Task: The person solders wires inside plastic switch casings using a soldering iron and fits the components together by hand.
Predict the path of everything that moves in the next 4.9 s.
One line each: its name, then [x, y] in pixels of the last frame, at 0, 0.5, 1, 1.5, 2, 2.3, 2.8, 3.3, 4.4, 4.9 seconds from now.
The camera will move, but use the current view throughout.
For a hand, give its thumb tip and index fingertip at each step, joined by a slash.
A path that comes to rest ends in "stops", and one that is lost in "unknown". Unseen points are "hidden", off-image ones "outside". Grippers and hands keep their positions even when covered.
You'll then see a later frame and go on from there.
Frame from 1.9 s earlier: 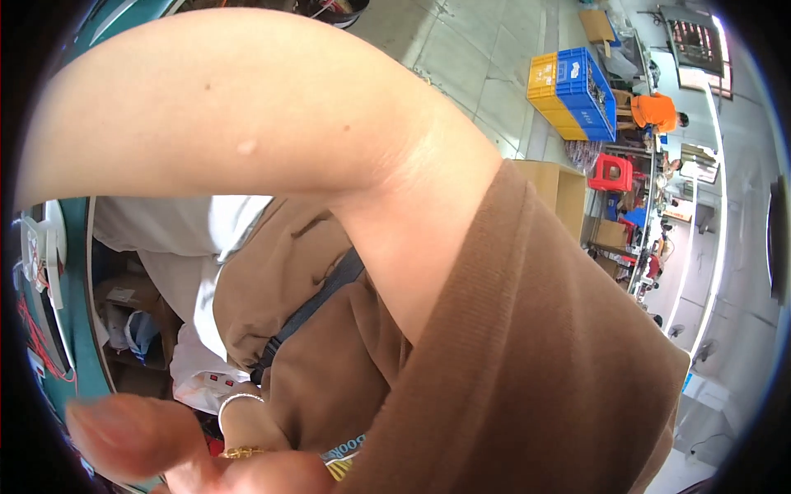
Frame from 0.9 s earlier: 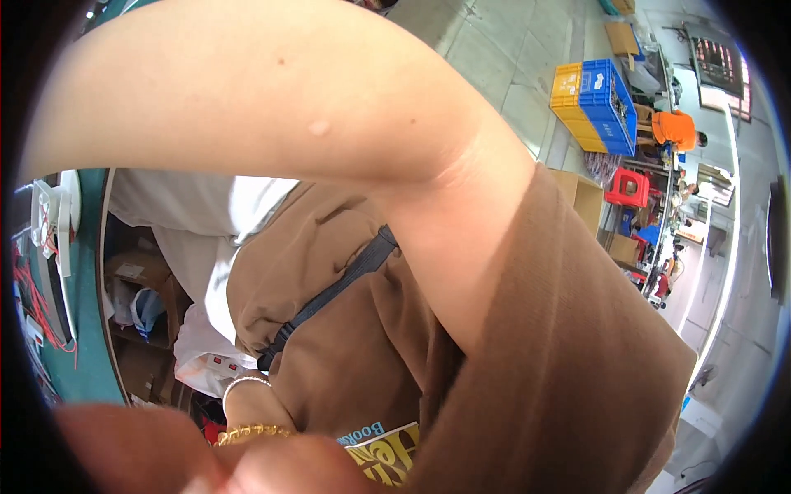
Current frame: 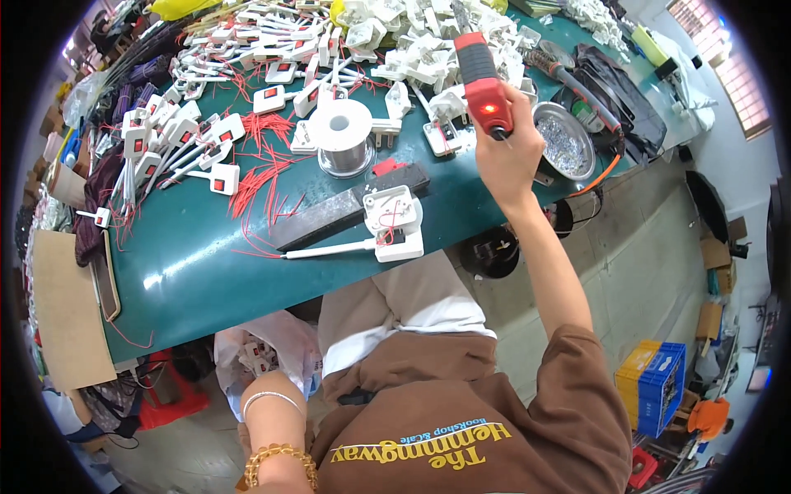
red soldering gun: [482, 80] [479, 72] [452, 189] [526, 161] [431, 184] [377, 242] [557, 180] [574, 189] [614, 225] [625, 228]
white switch casing with stem and wired plug base: [393, 235] [393, 235] [393, 235] [400, 227] [219, 382] hidden hidden hidden hidden hidden
white square plug base: hidden hidden hidden [485, 180] [402, 188] [394, 203] [389, 219] [394, 202] stops
white switch casing with stem and red wires: [441, 137] [441, 137] [441, 137] [441, 137] [441, 137] [441, 137] [441, 137] [441, 137] [446, 136] [562, 126]
right hand: [476, 108]/[495, 83] [488, 106]/[496, 68] [465, 202]/[479, 168] [496, 196]/[506, 171] [412, 201]/[432, 161] [388, 235]/[385, 212] [482, 185]/[518, 152] [508, 187]/[539, 158] [554, 208]/[584, 189] [576, 205]/[599, 186]

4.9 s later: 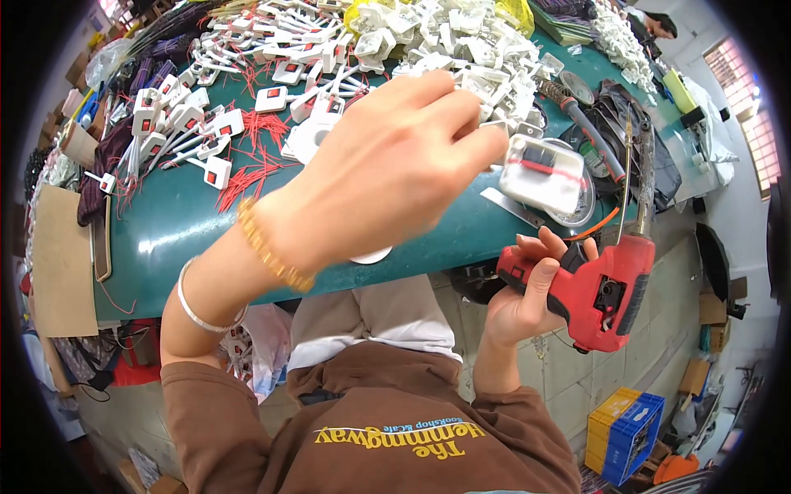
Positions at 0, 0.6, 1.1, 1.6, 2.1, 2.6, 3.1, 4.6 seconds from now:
red soldering gun: [606, 287] [569, 278] [452, 303] [384, 294] [393, 300] [408, 294] [423, 319] [444, 348]
white switch casing with stem and red wires: [541, 173] [347, 100] [342, 288] [320, 281] [325, 276] [329, 269] [326, 257] [317, 255]
left hand: [460, 157]/[491, 138] [290, 118]/[297, 102] [281, 293]/[295, 266] [302, 302]/[300, 283] [307, 293]/[299, 283] [298, 262]/[289, 255] [304, 252]/[295, 244] [295, 263]/[290, 260]
right hand: [555, 254]/[588, 236] [508, 261]/[547, 229] [361, 313]/[402, 251] [329, 301]/[325, 292] [336, 300]/[329, 283] [348, 291]/[339, 273] [347, 312]/[355, 272] [428, 394]/[410, 362]

